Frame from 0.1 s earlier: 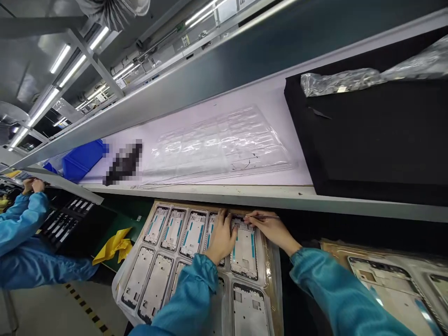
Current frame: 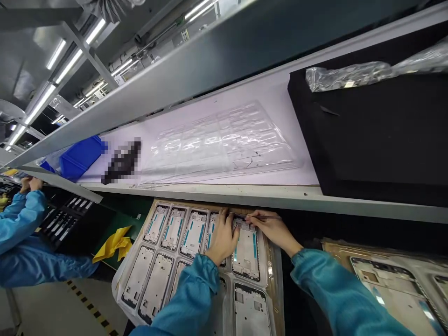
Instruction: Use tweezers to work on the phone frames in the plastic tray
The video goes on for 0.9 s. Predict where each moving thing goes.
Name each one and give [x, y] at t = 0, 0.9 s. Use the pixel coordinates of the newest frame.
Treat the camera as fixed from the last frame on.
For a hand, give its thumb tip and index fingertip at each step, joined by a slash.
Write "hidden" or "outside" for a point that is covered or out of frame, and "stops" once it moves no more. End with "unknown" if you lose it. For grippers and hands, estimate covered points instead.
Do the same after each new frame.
left hand: [236, 227]/[232, 214] [241, 234]/[242, 223]

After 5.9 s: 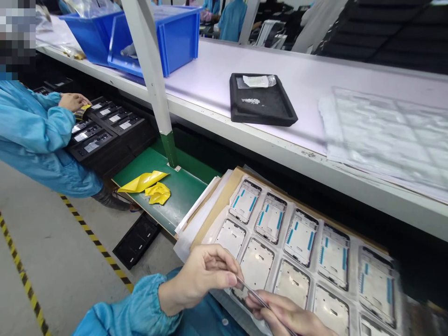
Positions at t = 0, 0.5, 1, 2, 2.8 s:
metal tweezers: hidden [310, 332] [310, 322] [287, 271] [257, 249]
silver phone frame: [228, 243] [228, 243] [236, 285] [228, 271] [226, 273]
left hand: [238, 280]/[232, 270] [238, 243]/[242, 230] [244, 256]/[246, 243] [226, 249]/[228, 233] [225, 249]/[232, 234]

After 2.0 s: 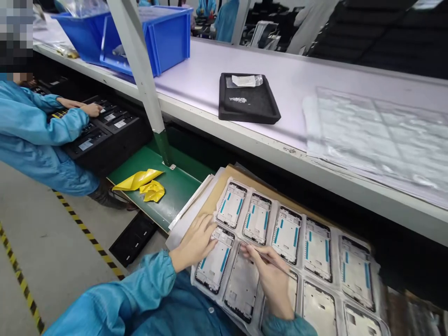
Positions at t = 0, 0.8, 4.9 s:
metal tweezers: [270, 260] [244, 241] hidden
left hand: [214, 241]/[217, 226] [214, 242]/[221, 228] [212, 264]/[193, 222]
right hand: [248, 248]/[247, 252] [230, 236]/[227, 238] unknown

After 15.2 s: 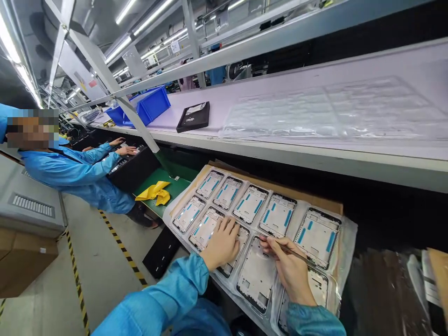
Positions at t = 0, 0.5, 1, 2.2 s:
metal tweezers: [294, 254] hidden hidden [252, 237]
silver phone frame: [232, 252] [225, 245] [233, 244] [228, 256]
left hand: [238, 245]/[238, 227] [234, 234]/[233, 229] [217, 262]/[226, 267] [226, 236]/[233, 225]

